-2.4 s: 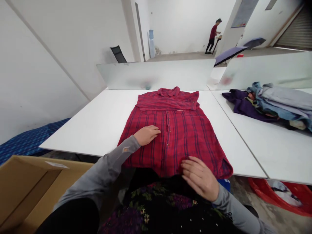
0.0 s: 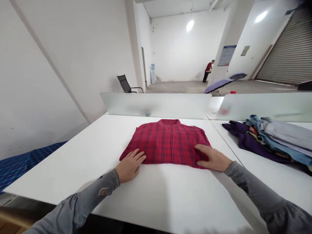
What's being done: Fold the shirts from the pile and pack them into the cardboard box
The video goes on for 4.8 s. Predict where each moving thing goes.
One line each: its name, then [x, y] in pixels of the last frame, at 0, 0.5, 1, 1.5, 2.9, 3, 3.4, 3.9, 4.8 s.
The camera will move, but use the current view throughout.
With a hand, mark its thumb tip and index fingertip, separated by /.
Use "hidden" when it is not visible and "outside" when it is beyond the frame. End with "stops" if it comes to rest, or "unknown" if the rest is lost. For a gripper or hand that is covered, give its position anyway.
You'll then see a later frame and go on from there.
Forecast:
red plaid shirt: [167, 143] [170, 172] [173, 172] [171, 172] [170, 173] [170, 173] [169, 172] [170, 171] [150, 172]
left hand: [138, 165]/[147, 154] [121, 202]/[137, 188] [133, 147]/[132, 149] [131, 146]/[131, 145] [174, 170]/[175, 157] [174, 169]/[175, 156] [173, 169]/[174, 154] [193, 226]/[188, 188] [130, 191]/[132, 189]
right hand: [198, 157]/[194, 145] [228, 209]/[210, 189] [214, 148]/[213, 149] [209, 146]/[209, 144] [197, 143]/[203, 139] [205, 147]/[213, 147] [209, 173]/[207, 170] [202, 157]/[199, 148] [151, 185]/[153, 169]

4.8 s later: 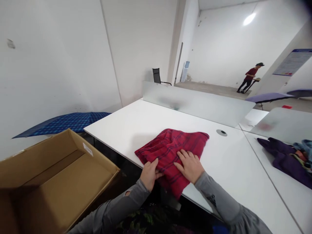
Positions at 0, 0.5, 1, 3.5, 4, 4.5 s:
red plaid shirt: [173, 155] [178, 162] [176, 161] hidden hidden hidden
left hand: [161, 157]/[160, 158] [148, 161]/[143, 163] [155, 165]/[152, 164] unknown
right hand: [174, 162]/[176, 153] [166, 150]/[165, 142] unknown

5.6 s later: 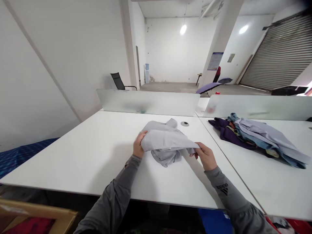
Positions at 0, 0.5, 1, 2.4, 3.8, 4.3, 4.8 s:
light gray button-up shirt: [166, 141] [138, 179] [135, 145] [153, 151] [187, 151] [166, 140] [165, 153]
right hand: [194, 148]/[190, 148] [178, 178]/[177, 165] [155, 153]/[150, 151] [174, 164]/[168, 153] unknown

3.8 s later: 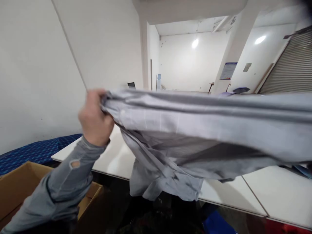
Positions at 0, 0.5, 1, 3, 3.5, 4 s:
light gray button-up shirt: [188, 140] [173, 139] [172, 154] hidden [168, 158] [171, 157]
left hand: [111, 105]/[108, 92] [135, 92]/[134, 91] [146, 130]/[144, 127] [156, 141]/[158, 141] stops

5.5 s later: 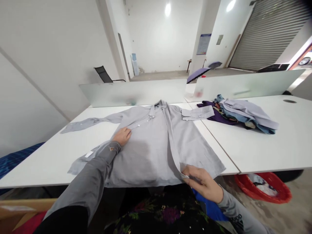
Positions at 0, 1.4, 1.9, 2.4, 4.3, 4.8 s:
light gray button-up shirt: [154, 143] [157, 144] [161, 139] [155, 141] [146, 135] [154, 139]
left hand: [131, 133]/[132, 134] [162, 111]/[159, 107] [173, 138]/[171, 130] [176, 170]/[174, 149] [126, 169]/[126, 164] [158, 177]/[166, 160]

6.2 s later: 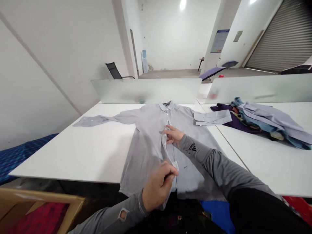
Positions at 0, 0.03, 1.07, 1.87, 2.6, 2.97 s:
left hand: [172, 175]/[177, 176] [173, 176]/[178, 178] [181, 187]/[187, 184] [148, 177]/[149, 176] [112, 180]/[114, 182] [110, 183]/[110, 185]

